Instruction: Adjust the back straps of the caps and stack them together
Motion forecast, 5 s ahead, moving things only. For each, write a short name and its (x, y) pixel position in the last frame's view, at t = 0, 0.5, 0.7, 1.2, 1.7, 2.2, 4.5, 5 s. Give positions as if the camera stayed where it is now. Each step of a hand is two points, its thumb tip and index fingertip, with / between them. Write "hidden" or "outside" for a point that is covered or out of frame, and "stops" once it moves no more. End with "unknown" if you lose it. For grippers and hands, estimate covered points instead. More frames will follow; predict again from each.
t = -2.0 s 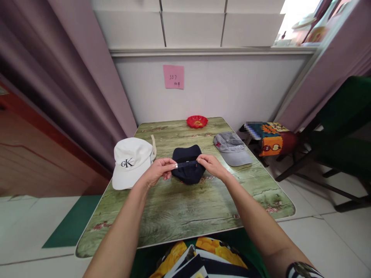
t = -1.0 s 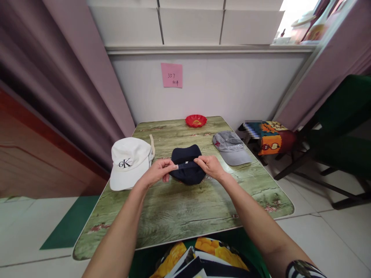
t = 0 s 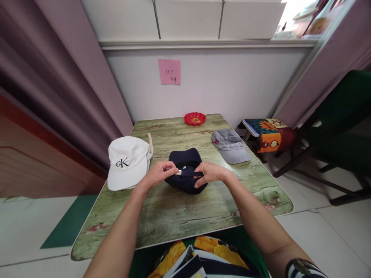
navy blue baseball cap: (187, 171) (187, 173) (187, 173) (184, 172) (185, 174) (187, 175) (169, 170) (183, 180)
left hand: (179, 170)/(174, 175) (179, 171)/(179, 163) (177, 169)/(177, 161) (180, 169)/(180, 163) (184, 170)/(182, 168) (183, 172)/(184, 173) unknown
right hand: (196, 189)/(196, 184) (185, 167)/(185, 171) (185, 163)/(185, 165) (182, 163)/(182, 167) (183, 167)/(183, 170) (183, 170)/(186, 175) (196, 174)/(189, 168) (204, 163)/(189, 165)

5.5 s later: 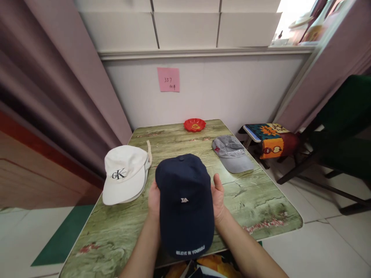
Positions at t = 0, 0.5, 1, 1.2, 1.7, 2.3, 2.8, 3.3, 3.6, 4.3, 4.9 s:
navy blue baseball cap: (184, 201) (187, 207) (173, 188) (167, 183) (215, 125) (230, 147) (231, 149) (231, 151) (228, 147) stops
right hand: (212, 173)/(195, 175) (209, 178)/(200, 179) (202, 179)/(191, 178) (194, 190)/(194, 187) (234, 138)/(235, 135) (248, 155)/(249, 155) (250, 159)/(252, 160) (242, 162)/(255, 163) (238, 157)/(251, 158) (226, 171)/(227, 171) (204, 157)/(204, 159)

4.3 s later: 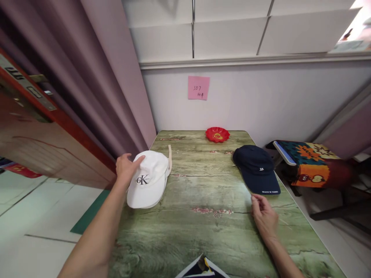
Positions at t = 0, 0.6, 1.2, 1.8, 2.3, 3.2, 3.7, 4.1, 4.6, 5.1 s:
white CK baseball cap: (148, 178) (148, 178) (179, 168) (212, 159) (203, 175) (205, 181) stops
right hand: (253, 198)/(253, 197) (227, 175)/(226, 175) (218, 189)/(209, 180) (225, 180)/(221, 169) (226, 180)/(219, 169) (206, 197)/(206, 183) (210, 195)/(208, 192) (220, 184)/(219, 185) (226, 181)/(223, 179) (233, 180)/(232, 177)

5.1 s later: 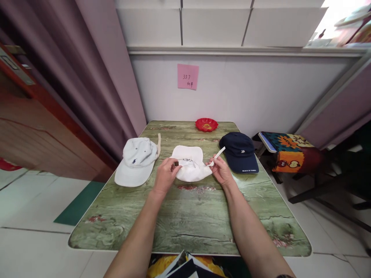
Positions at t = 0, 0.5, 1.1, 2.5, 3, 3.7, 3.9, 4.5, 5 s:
left hand: (181, 166)/(180, 163) (182, 163)/(181, 158) (189, 163)/(182, 163) (181, 167)/(183, 168) (189, 166)/(191, 166) (190, 163)/(186, 166) stops
right hand: (213, 159)/(213, 157) (202, 167)/(194, 168) (199, 163)/(196, 161) (203, 163)/(200, 165) (198, 162)/(196, 166) (197, 163)/(196, 168) (195, 163)/(194, 169) (196, 164)/(195, 168) (194, 166)/(193, 169)

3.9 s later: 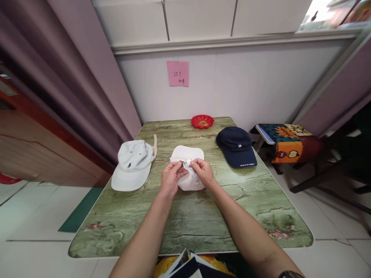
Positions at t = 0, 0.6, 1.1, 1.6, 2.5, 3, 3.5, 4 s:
right hand: (191, 163)/(190, 168) (191, 164)/(191, 168) (189, 166)/(189, 169) stops

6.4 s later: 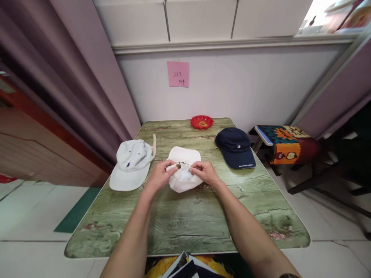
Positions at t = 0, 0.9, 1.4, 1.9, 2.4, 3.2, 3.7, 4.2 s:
left hand: (179, 168)/(178, 169) (182, 171)/(180, 173) (182, 171)/(178, 174) (180, 171)/(177, 174) (180, 169)/(179, 173) (179, 168)/(178, 172) (170, 162)/(172, 165) (172, 164)/(172, 164)
right hand: (189, 171)/(190, 172) (194, 166)/(198, 177) (193, 167)/(198, 177) (197, 162)/(197, 176) (196, 164)/(198, 176) (194, 166)/(198, 177) (195, 167)/(198, 173) (196, 165)/(198, 172)

